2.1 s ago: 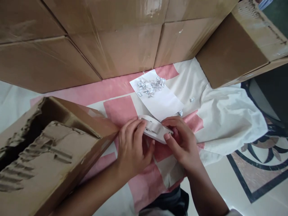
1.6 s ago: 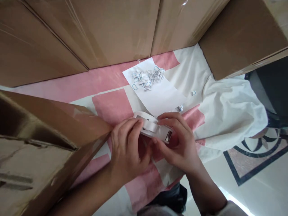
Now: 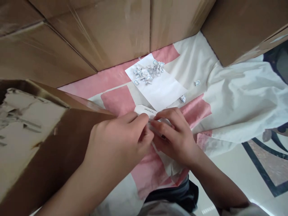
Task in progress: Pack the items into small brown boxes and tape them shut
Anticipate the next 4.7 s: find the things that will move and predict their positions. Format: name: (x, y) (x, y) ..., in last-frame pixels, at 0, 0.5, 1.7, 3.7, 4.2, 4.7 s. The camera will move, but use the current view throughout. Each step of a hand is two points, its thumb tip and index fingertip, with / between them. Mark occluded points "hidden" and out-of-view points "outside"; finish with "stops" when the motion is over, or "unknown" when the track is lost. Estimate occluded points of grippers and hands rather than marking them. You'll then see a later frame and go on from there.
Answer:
white tape dispenser: (151, 118) (150, 126) (148, 121) (148, 124) stops
left hand: (142, 128)/(137, 137) (140, 136)/(138, 140) (136, 131)/(139, 134) unknown
right hand: (154, 130)/(149, 129) (154, 133)/(150, 134) (151, 131)/(149, 130) (143, 140)/(146, 136) (146, 138)/(146, 134) (145, 138)/(145, 131)

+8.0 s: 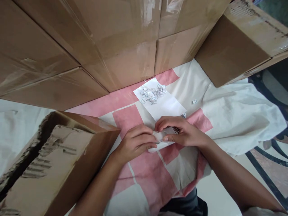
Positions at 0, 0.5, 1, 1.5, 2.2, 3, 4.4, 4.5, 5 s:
white tape dispenser: (162, 139) (162, 139) (165, 140) (165, 141) (165, 140) (165, 140) (156, 143) (158, 143) (160, 143)
left hand: (157, 146)/(156, 143) (152, 144)/(155, 143) (150, 143)/(154, 143) (151, 144)/(154, 146) (149, 139)/(147, 144) (149, 139)/(144, 148) (137, 141)/(145, 144) (137, 142)/(145, 143) (140, 150)/(141, 145)
right hand: (162, 140)/(160, 135) (163, 140)/(159, 135) (164, 141)/(161, 137) (165, 143)/(161, 138) (164, 142)/(161, 137) (165, 141)/(162, 137) (166, 146)/(163, 139) stops

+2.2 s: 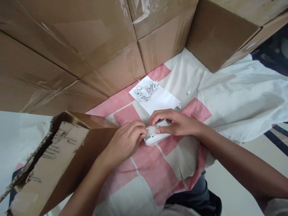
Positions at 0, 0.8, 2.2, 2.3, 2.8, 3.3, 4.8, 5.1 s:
white tape dispenser: (157, 132) (157, 132) (150, 136) (151, 136) (154, 135) (152, 137) (152, 140) (151, 141)
left hand: (142, 133)/(142, 138) (143, 133)/(140, 142) (133, 136)/(140, 138) (134, 136)/(141, 137) (135, 143)/(136, 139) (146, 159)/(132, 151) (147, 152)/(140, 146) (145, 150)/(139, 145)
right hand: (155, 133)/(153, 130) (155, 133)/(154, 129) (159, 138)/(156, 132) (160, 138)/(156, 131) (161, 137)/(156, 133) (147, 150)/(150, 151) (168, 112)/(167, 113) (171, 111)/(171, 113)

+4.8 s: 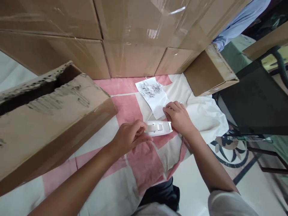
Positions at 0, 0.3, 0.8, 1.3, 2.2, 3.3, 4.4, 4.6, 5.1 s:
left hand: (152, 137)/(143, 132) (152, 135)/(142, 132) (148, 129)/(143, 129) (144, 126)/(147, 123) (149, 132)/(151, 126) (153, 131)/(152, 128) (150, 128)/(150, 131) (154, 134)/(151, 128) (150, 128)/(148, 132)
right hand: (167, 111)/(163, 113) (171, 111)/(169, 112) (159, 130)/(159, 121) (161, 130)/(159, 123) stops

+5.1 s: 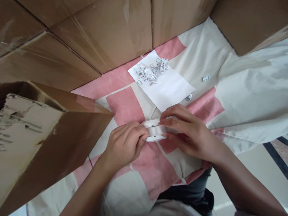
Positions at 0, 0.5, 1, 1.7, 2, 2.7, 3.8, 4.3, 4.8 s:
white tape dispenser: (158, 130) (159, 130) (162, 132) (160, 132) (157, 135) (157, 138) (171, 162) (162, 135) (162, 133)
left hand: (145, 134)/(145, 138) (146, 127)/(148, 134) (148, 123)/(147, 126) (137, 117)/(139, 122) (137, 118)/(139, 124) (126, 119)/(130, 124) (168, 160)/(164, 153) (160, 135)/(155, 114) (161, 134)/(152, 110)
right hand: (166, 132)/(158, 130) (158, 135)/(153, 127) (161, 135)/(155, 131) (162, 134)/(158, 129) (156, 134)/(152, 128) (156, 135)/(153, 127) (162, 136)/(160, 131) (185, 132)/(180, 136) (197, 130)/(198, 142)

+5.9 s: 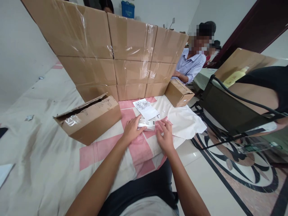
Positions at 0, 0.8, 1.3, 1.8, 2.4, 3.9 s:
left hand: (145, 127)/(142, 116) (145, 126)/(142, 116) (144, 127)/(142, 116) (113, 110)/(101, 93) (104, 122)/(107, 110) (149, 125)/(149, 118)
right hand: (158, 129)/(157, 122) (160, 124)/(159, 119) (159, 127)/(157, 122) (160, 127)/(158, 123) (157, 125)/(156, 124) (157, 121)/(157, 125)

